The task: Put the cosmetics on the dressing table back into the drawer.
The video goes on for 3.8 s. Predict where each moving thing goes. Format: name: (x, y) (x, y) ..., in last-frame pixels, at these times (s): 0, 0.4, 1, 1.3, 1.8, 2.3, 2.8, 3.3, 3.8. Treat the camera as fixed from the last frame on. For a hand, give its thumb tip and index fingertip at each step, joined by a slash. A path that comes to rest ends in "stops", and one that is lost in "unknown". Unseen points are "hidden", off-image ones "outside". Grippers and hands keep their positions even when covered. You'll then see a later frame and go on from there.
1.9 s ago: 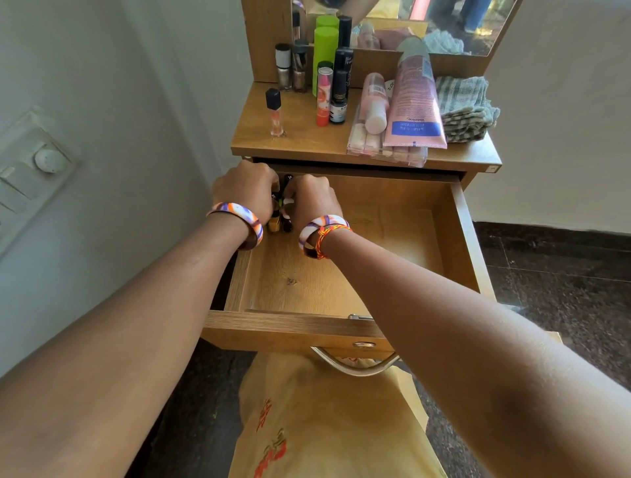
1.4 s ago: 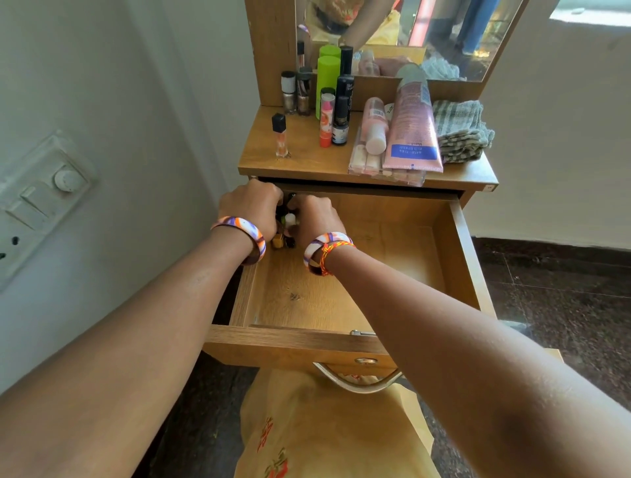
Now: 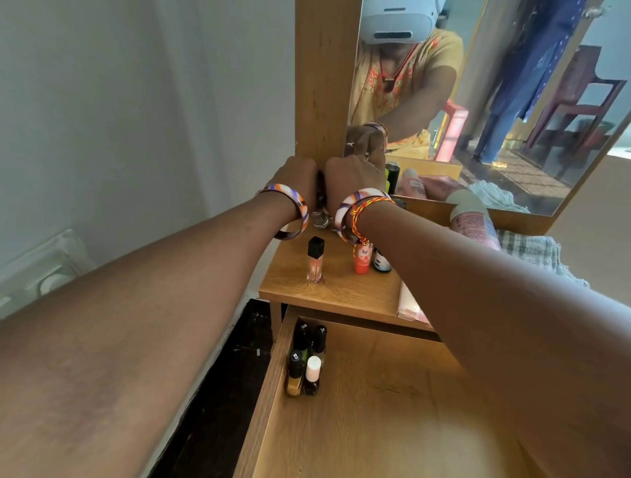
silver nail polish with white-banded cap: hidden (308, 172) (289, 419) (285, 425) (285, 431) (286, 422) stops
rose-brown nail polish with dark cap: hidden (327, 168) (315, 414) (306, 424) (304, 435) (309, 428) stops

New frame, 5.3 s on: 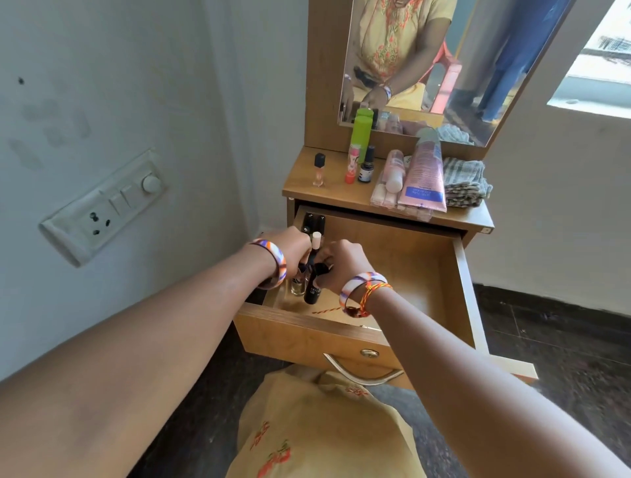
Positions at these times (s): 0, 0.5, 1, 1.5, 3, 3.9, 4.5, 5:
rose-brown nail polish with dark cap: (313, 266) (313, 266) (313, 266) (313, 266) hidden (323, 258) (315, 262) (314, 262)
left hand: (294, 267)/(298, 261) (291, 265)/(294, 266) (293, 274)/(296, 269) (304, 202)/(304, 196) (304, 242)/(305, 241) (304, 250)/(301, 243) (305, 258)/(301, 246) (303, 260)/(304, 243)
right hand: (319, 278)/(316, 262) (314, 280)/(307, 264) (312, 285)/(309, 268) (336, 255)/(335, 239) (309, 259)/(313, 249) (330, 243)/(326, 252) (315, 255)/(314, 248) (309, 261)/(314, 249)

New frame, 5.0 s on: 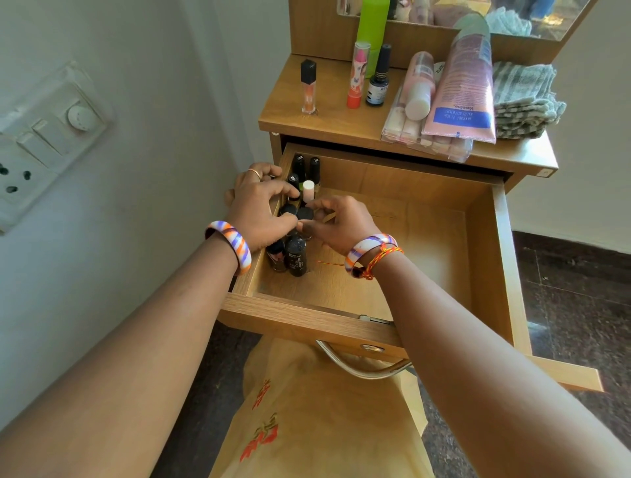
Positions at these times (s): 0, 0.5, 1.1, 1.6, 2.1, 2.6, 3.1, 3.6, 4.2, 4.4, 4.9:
peach lip gloss with black cap: (309, 87) (309, 87) (310, 83) (266, 270) hidden hidden hidden (263, 277) stops
pink lip balm tube: (358, 75) (358, 75) (350, 91) (303, 281) (293, 281) (284, 281) (275, 281) stops
lime green bottle: (372, 34) (372, 34) (372, 34) (372, 34) (372, 34) (372, 34) (372, 34) (372, 34) (370, 41) (370, 47) (338, 65)
small black bottle with white label: (378, 81) (378, 81) (378, 81) (378, 81) (378, 81) (378, 81) (378, 81) (378, 81) (378, 81) (377, 82) (373, 113)
left hand: (292, 217)/(293, 194) (305, 112)/(279, 59) (315, 71)/(310, 38) (267, 258)/(279, 244) (261, 248)/(278, 242) (265, 251)/(281, 235) (265, 270)/(275, 239) (270, 232)/(274, 214) (358, 24)/outside (372, 23)/outside (351, 53)/(365, 26)
right hand: (299, 219)/(306, 202) (380, 93)/(378, 64) (376, 58)/(357, 57) (313, 269)/(312, 262) (283, 266)/(283, 255) (277, 270)/(279, 256) (291, 280)/(305, 261) (306, 263)/(311, 241) (389, 60)/(380, 30) (392, 60)/(374, 40) (393, 83)/(384, 82)

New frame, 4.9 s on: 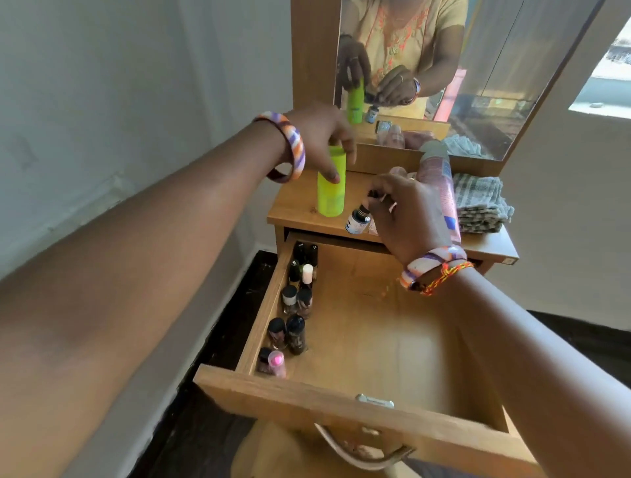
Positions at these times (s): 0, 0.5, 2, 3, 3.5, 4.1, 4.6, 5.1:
lime green bottle: (331, 182) (338, 328) (448, 360) (440, 280) (435, 283) stops
small black bottle with white label: (360, 218) (366, 347) (467, 374) (454, 290) stops
pink spray bottle with white cap: (397, 192) (397, 192) (397, 192) (397, 192) (402, 184) (408, 221) (449, 356) (471, 400)
left hand: (341, 176)/(351, 157) (348, 320)/(358, 293) (454, 361)/(459, 330) (437, 285)/(428, 264) (417, 178)/(381, 196) (382, 228)/(377, 232) (444, 378)/(445, 378) (435, 385)/(444, 396)
right hand: (374, 197)/(367, 195) (378, 324)/(369, 319) (472, 350)/(469, 337) (468, 278)/(460, 268) (453, 230)/(451, 228) (454, 218)/(444, 228) (440, 322)/(437, 320) (444, 332)/(440, 329)

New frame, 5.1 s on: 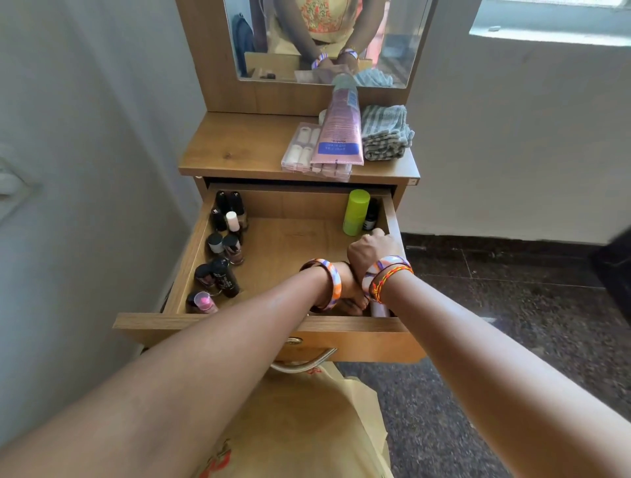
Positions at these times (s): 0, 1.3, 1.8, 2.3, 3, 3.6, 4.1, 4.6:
pink spray bottle with white cap: (379, 301) (353, 271) stops
large pink tube with blue label: (340, 126) (341, 130) (312, 129) (285, 128) (285, 128) (285, 128) (285, 128) (273, 122)
clear case of pink lipsticks: (310, 153) (302, 144) (292, 178) (281, 214) (284, 237) (274, 234) (271, 235) (263, 233)
left hand: (353, 297)/(359, 302) (301, 174)/(307, 134) unknown
right hand: (361, 252)/(361, 252) (362, 162)/(362, 158) unknown

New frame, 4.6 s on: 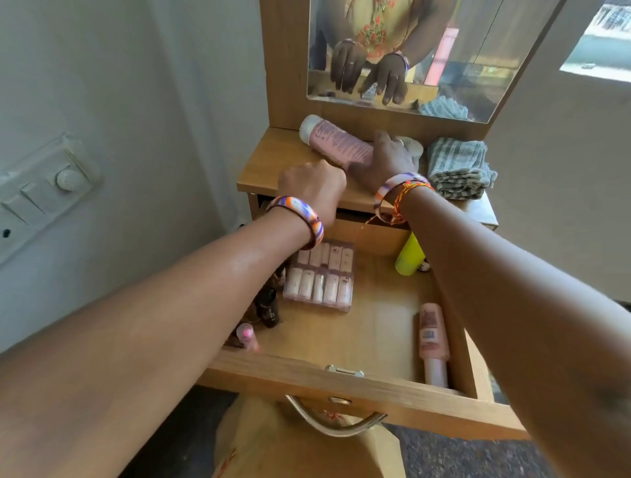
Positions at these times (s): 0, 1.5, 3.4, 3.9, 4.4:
large pink tube with blue label: (340, 145) (351, 342) (356, 348) stops
small round white jar: (411, 150) (411, 150) (380, 274) (390, 297) (396, 291)
left hand: (314, 185)/(321, 183) (344, 348)/(347, 305) (372, 279)/(364, 275) (383, 290)/(373, 288) (377, 290)/(388, 293)
right hand: (351, 164)/(371, 145) (381, 363)/(361, 311) (371, 293)/(379, 260) (391, 296)/(388, 278) (401, 281)/(402, 278)

